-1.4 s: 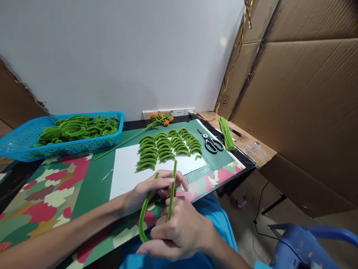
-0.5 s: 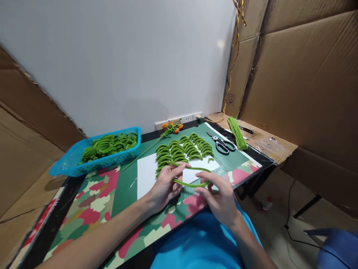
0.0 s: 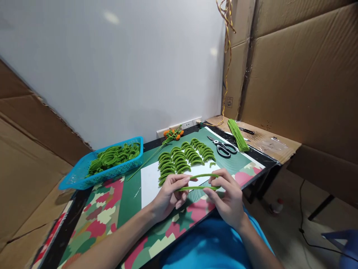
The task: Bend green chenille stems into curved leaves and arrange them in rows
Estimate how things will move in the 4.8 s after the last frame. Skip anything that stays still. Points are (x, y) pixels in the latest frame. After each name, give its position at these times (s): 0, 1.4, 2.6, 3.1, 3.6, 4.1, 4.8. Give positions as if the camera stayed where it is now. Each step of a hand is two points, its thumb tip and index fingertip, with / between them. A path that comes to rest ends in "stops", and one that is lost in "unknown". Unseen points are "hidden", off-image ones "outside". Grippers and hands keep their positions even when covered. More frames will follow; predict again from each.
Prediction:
green chenille stems: (202, 182) (203, 182) (209, 187) (212, 182) (214, 185) (209, 186) (209, 186)
left hand: (191, 178)/(195, 183) (191, 177)/(188, 190) (205, 201)/(196, 213) (206, 198)/(199, 210) (208, 204)/(200, 218) (208, 194)/(211, 211) (209, 198)/(205, 209)
right hand: (205, 187)/(211, 193) (212, 180)/(220, 183) (226, 168)/(224, 166) (235, 168)/(226, 162) (232, 170)/(233, 160) (224, 170)/(229, 160) (223, 169)/(220, 159)

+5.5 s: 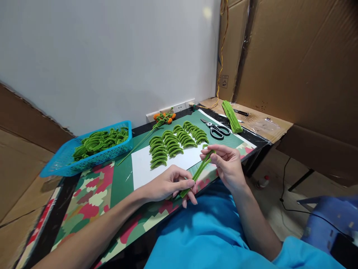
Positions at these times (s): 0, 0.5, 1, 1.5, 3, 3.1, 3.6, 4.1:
left hand: (197, 183)/(193, 196) (198, 191)/(197, 195) (199, 189)/(195, 192) (200, 191)/(194, 194) (199, 189)/(195, 193) (199, 190)/(195, 194) (200, 194)/(195, 196) (200, 196)/(196, 196)
right hand: (210, 155)/(208, 147) (207, 155)/(205, 149) (208, 153)/(204, 149) (208, 151)/(201, 150) (205, 157)/(204, 150) (205, 159)/(205, 152) stops

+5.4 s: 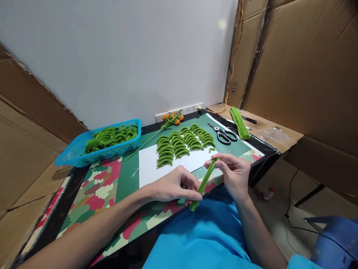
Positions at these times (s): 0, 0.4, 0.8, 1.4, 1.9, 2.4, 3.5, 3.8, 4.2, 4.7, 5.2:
green chenille stems: (204, 184) (204, 185) (203, 181) (203, 184) (202, 185) (201, 186) (203, 185) (201, 182) (200, 182) (201, 174) (204, 165)
left hand: (204, 201)/(199, 202) (204, 202)/(202, 201) (205, 199)/(200, 199) (205, 201)/(196, 199) (204, 202)/(196, 202) (203, 203)/(198, 206) (203, 201)/(197, 204) (202, 198)/(199, 198) (203, 195)/(197, 194) (203, 188)/(203, 193) (202, 173)/(199, 184)
right hand: (213, 160)/(212, 157) (215, 159)/(211, 158) (216, 155)/(213, 155) (215, 156)/(213, 164) (215, 159)/(215, 164) (215, 162)/(212, 158) (215, 158)/(213, 158) (210, 157)/(203, 156) (217, 155)/(209, 158) (202, 162)/(204, 173) (205, 160)/(207, 155)

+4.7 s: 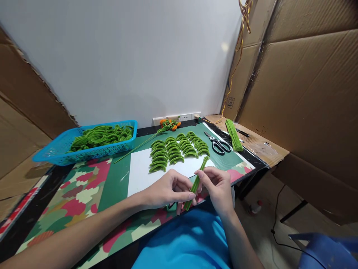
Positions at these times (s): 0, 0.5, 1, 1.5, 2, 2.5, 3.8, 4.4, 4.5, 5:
green chenille stems: (196, 183) (199, 174) (196, 177) (196, 175) (198, 174) (197, 176) (203, 173) stops
left hand: (197, 198)/(196, 203) (197, 182)/(193, 193) (195, 182)/(187, 195) (193, 176)/(185, 190) (193, 176)/(183, 190) (194, 179)/(184, 192) (195, 179)/(198, 184) (188, 171)/(193, 171) (187, 168)/(192, 174) (185, 165)/(190, 171)
right hand: (198, 171)/(199, 182) (201, 169)/(203, 164) (220, 162)/(212, 162) (219, 162)/(221, 151) (223, 164)/(222, 157) (229, 167)/(230, 161) (209, 168)/(207, 166) (205, 173)/(203, 172) (204, 173)/(202, 173) (203, 173)/(203, 175)

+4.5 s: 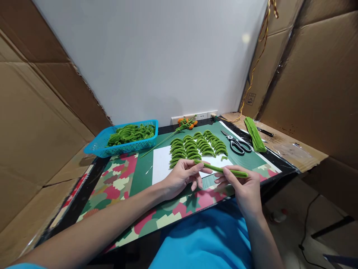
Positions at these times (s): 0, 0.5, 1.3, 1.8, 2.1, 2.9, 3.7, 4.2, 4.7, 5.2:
green chenille stems: (220, 170) (219, 169) (214, 172) (212, 174) (238, 163) (223, 175) (220, 171) (218, 173) stops
left hand: (206, 164)/(210, 170) (203, 161)/(208, 167) (203, 160)/(202, 170) (208, 170)/(206, 169) (208, 166)/(214, 169) (208, 165)/(217, 169) (213, 170)/(211, 175) (211, 167)/(211, 175) (212, 170)/(209, 176) (213, 171)/(209, 176)
right hand: (224, 170)/(221, 170) (222, 170)/(222, 172) (217, 173)/(216, 178) (209, 177)/(208, 182) (226, 168)/(224, 169) (214, 172)/(214, 172) (216, 172)/(217, 171) (215, 173)/(215, 173) (214, 173)/(215, 174) (217, 177)/(215, 174)

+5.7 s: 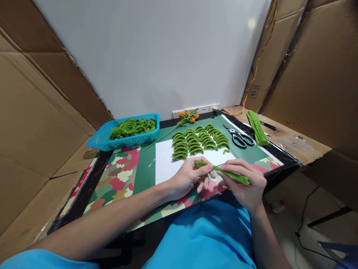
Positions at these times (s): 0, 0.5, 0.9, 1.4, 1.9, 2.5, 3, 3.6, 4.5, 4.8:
green chenille stems: (221, 170) (221, 173) (216, 165) (218, 167) (216, 171) (215, 170) (216, 167) (214, 167) (208, 163) (211, 162)
left hand: (217, 165)/(212, 172) (216, 172)/(210, 176) (216, 164)/(211, 168) (217, 169)/(213, 171) (221, 176)/(215, 175) (222, 169)/(214, 175) (221, 167)/(216, 166) (220, 167)/(214, 167) (210, 164)/(213, 168) (204, 167)/(208, 175)
right hand: (220, 172)/(219, 170) (222, 177)/(222, 176) (222, 170)/(217, 168) (218, 176)/(213, 178) (219, 175)/(216, 182) (219, 173)/(217, 177) (221, 170)/(218, 170) (222, 171)/(215, 167) (218, 165)/(209, 165) (209, 159)/(213, 170)

